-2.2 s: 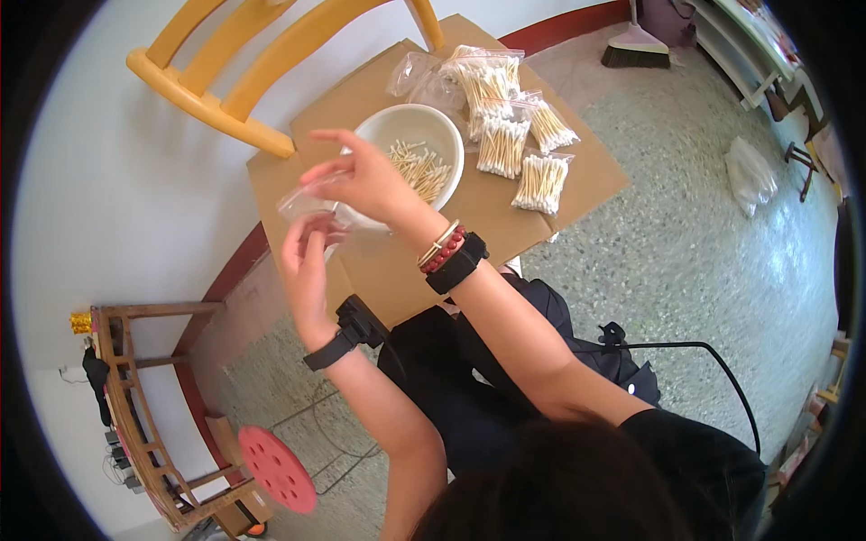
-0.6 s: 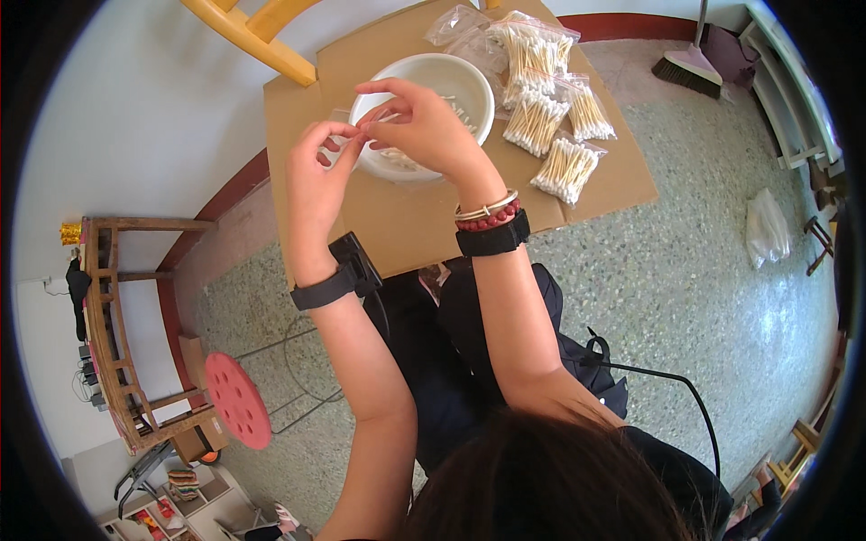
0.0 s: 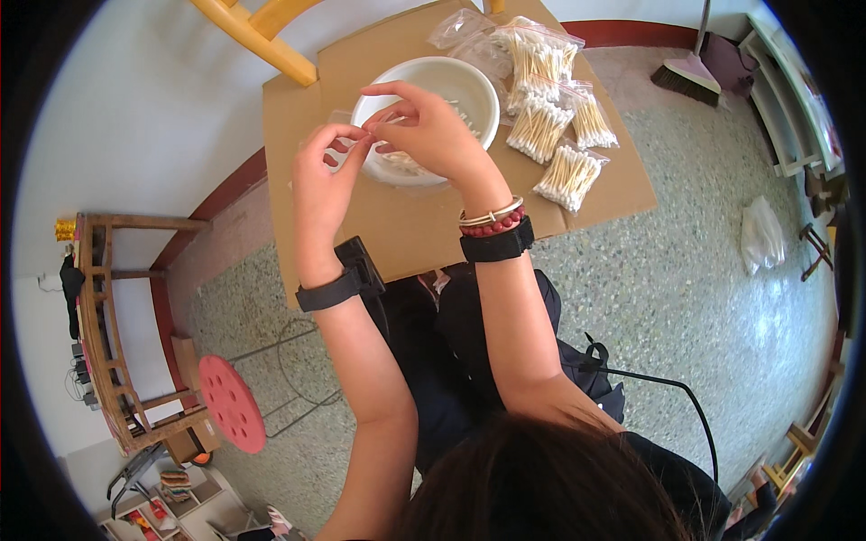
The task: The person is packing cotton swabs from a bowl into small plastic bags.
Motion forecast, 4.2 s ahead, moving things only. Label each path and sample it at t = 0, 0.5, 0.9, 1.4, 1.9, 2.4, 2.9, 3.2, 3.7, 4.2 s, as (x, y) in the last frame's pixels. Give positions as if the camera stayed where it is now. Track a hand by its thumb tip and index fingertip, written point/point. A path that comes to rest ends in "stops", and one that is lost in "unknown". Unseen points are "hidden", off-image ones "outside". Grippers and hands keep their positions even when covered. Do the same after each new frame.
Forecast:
small clear zip bag: (360, 143) (361, 149) (365, 158) (388, 141) (404, 135) (403, 134) (402, 132) (397, 138) (377, 140) (313, 185)
left hand: (368, 140)/(360, 137) (369, 141)/(363, 139) (376, 138)/(370, 136) (395, 121)/(385, 118) (404, 123)/(396, 119) (403, 122)/(394, 118) (405, 124)/(395, 119) (398, 125)/(392, 117) (403, 149)/(385, 145) (328, 195)/(324, 179)
right hand: (378, 127)/(365, 98) (374, 131)/(367, 98) (382, 126)/(377, 89) (404, 107)/(401, 75) (418, 104)/(411, 76) (416, 103)/(410, 75) (415, 105)/(411, 76) (416, 109)/(410, 78) (414, 103)/(409, 72) (453, 134)/(431, 122)

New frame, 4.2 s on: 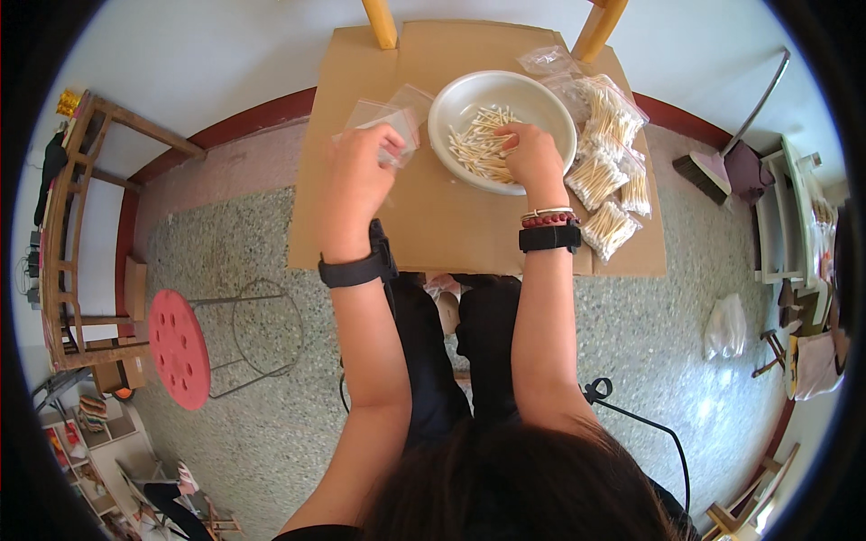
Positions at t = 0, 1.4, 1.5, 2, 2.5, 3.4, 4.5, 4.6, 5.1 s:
small clear zip bag: (390, 146) (395, 195) stops
left hand: (385, 163)/(389, 145) (444, 147)/(414, 103) (448, 145)/(417, 101) (463, 147)/(424, 103) (464, 149)/(424, 101) (454, 153)/(409, 106) (525, 192)/(508, 130) (528, 192)/(512, 130) (508, 179)/(499, 120)
right hand: (515, 153)/(498, 134) (518, 146)/(508, 128) (520, 145)/(511, 126) (520, 142)/(510, 120) (521, 137)/(515, 115) (526, 132)/(526, 110) (527, 126)/(526, 105) (526, 128)/(526, 107) (525, 144)/(513, 124)

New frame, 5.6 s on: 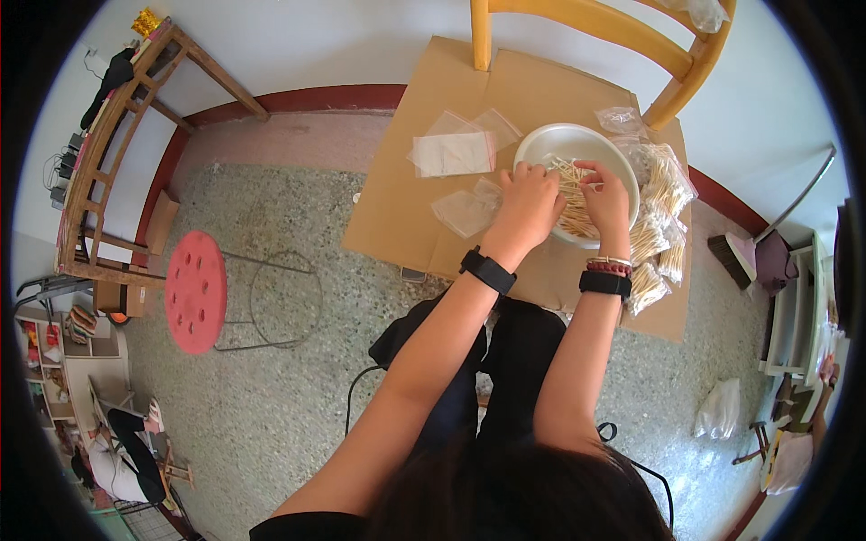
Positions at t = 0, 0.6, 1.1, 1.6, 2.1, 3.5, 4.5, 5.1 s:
small clear zip bag: (464, 208) (464, 208) (464, 208) (464, 208) (464, 208) (489, 211) (495, 171) (523, 150)
wooden cotton swab: hidden (561, 159) (561, 134) (564, 135) (544, 126) (516, 156) (495, 180) (503, 181)
left hand: (559, 201)/(555, 181) (556, 167)/(551, 161) (570, 156)/(566, 149) (571, 151)/(571, 139) (551, 138)/(547, 130) (499, 196)/(491, 189) (504, 155)/(499, 146) (500, 173)/(494, 162)
right hand: (586, 187)/(578, 165) (585, 157)/(597, 134) (587, 149)/(600, 124) (584, 144)/(579, 139) (565, 139)/(569, 127) (538, 142)/(550, 121) (521, 153)/(524, 157) (531, 164)/(531, 159)

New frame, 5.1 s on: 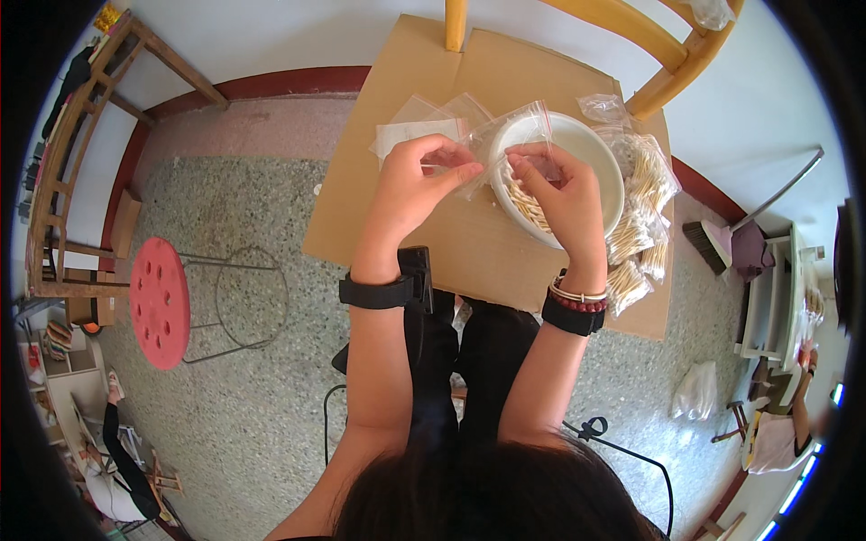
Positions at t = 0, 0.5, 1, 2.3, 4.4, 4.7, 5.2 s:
small clear zip bag: (503, 146) (494, 141) (470, 178) (435, 212) stops
wooden cotton swab: (480, 183) (467, 172) (457, 203) (425, 232) (425, 232) (432, 244) (444, 264)
left hand: (475, 170)/(467, 155) (466, 147)/(461, 145) (444, 180)/(442, 171) (550, 173)/(542, 164) (566, 155)/(555, 137) (503, 205)/(470, 156) (480, 230)/(465, 178)
right hand: (511, 161)/(511, 154) (489, 172)/(495, 166) (526, 159)/(528, 152) (556, 154)/(545, 145) (592, 163)/(610, 128) (595, 152)/(608, 131) (587, 153)/(600, 132)

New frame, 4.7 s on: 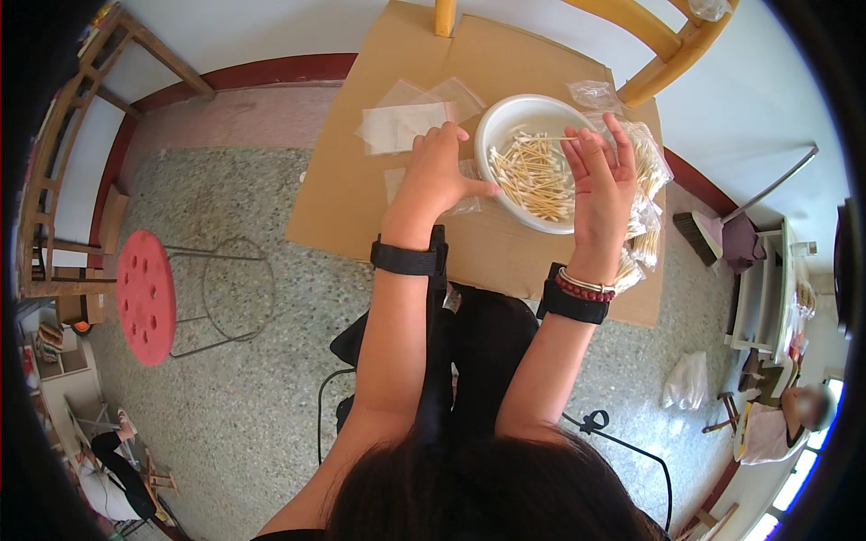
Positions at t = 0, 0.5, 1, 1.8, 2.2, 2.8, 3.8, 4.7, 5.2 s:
small clear zip bag: (430, 189) (425, 196) (474, 262) (491, 265) (532, 271) (552, 271) (584, 239) (523, 235) (515, 236)
wooden cotton swab: (418, 226) (431, 247) (443, 268) (485, 274) (509, 277) (521, 275) (544, 253) (496, 269) hidden
wooden cotton swab: (552, 138) (559, 151) (536, 168) (566, 177) (585, 174) (578, 173) (558, 172) (501, 247) hidden
left hand: (492, 190)/(458, 140) (468, 216)/(453, 163) (481, 224)/(471, 167) (486, 239)/(478, 217) (514, 229)/(500, 206) (528, 224)/(523, 203) (558, 183)/(554, 176) (501, 189)/(500, 164) (508, 172)/(506, 150)
right hand: (587, 135)/(600, 115) (578, 136)/(593, 116) (537, 167)/(551, 133) (568, 173)/(575, 150) (589, 174)/(599, 144) (578, 177)/(588, 150) (576, 171)/(559, 166) (534, 180)/(522, 163) (565, 161)/(568, 132)

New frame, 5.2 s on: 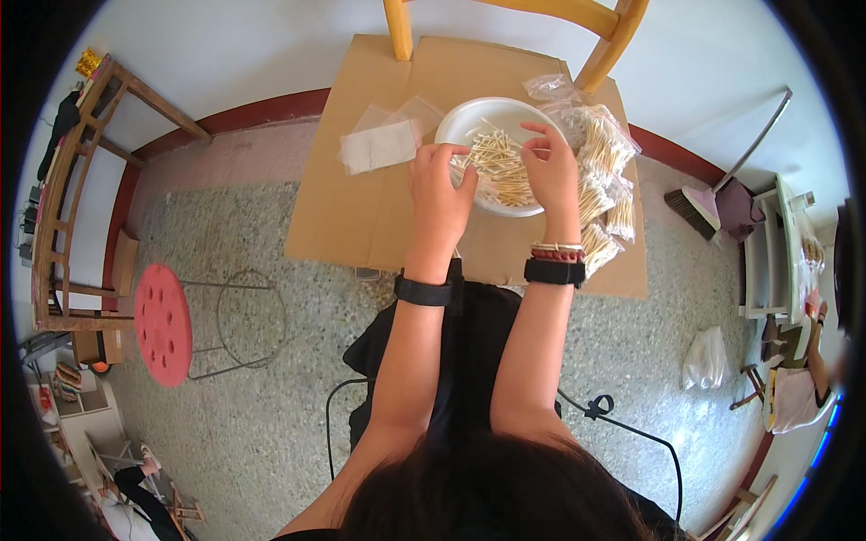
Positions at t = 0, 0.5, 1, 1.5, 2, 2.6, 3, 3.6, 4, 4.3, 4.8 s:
small clear zip bag: (463, 216) (452, 220) (452, 220) (452, 220) (452, 220) (452, 220) (452, 220) (439, 226) (426, 213) (425, 217) (405, 201)
wooden cotton swab: (525, 147) (512, 146) (500, 140) (511, 149) (511, 152) (476, 140) (520, 139) (511, 144) (471, 164) (453, 184) hidden
left hand: (469, 170)/(463, 151) (502, 154)/(497, 139) (483, 139)/(486, 134) (494, 149)/(485, 126) (496, 158)/(497, 142) (492, 148)/(488, 138) (452, 179)/(443, 169) (437, 205)/(440, 192) (436, 194)/(436, 190) (442, 194)/(442, 191) (433, 184)/(434, 184)
right hand: (524, 153)/(522, 126) (534, 159)/(537, 127) (511, 152)/(532, 103) (519, 152)/(532, 110) (506, 155)/(516, 113) (504, 150)/(523, 105) (529, 143)/(551, 106) (507, 141)/(524, 108) (479, 153)/(487, 137) (463, 161)/(471, 148) (451, 184)/(452, 171)

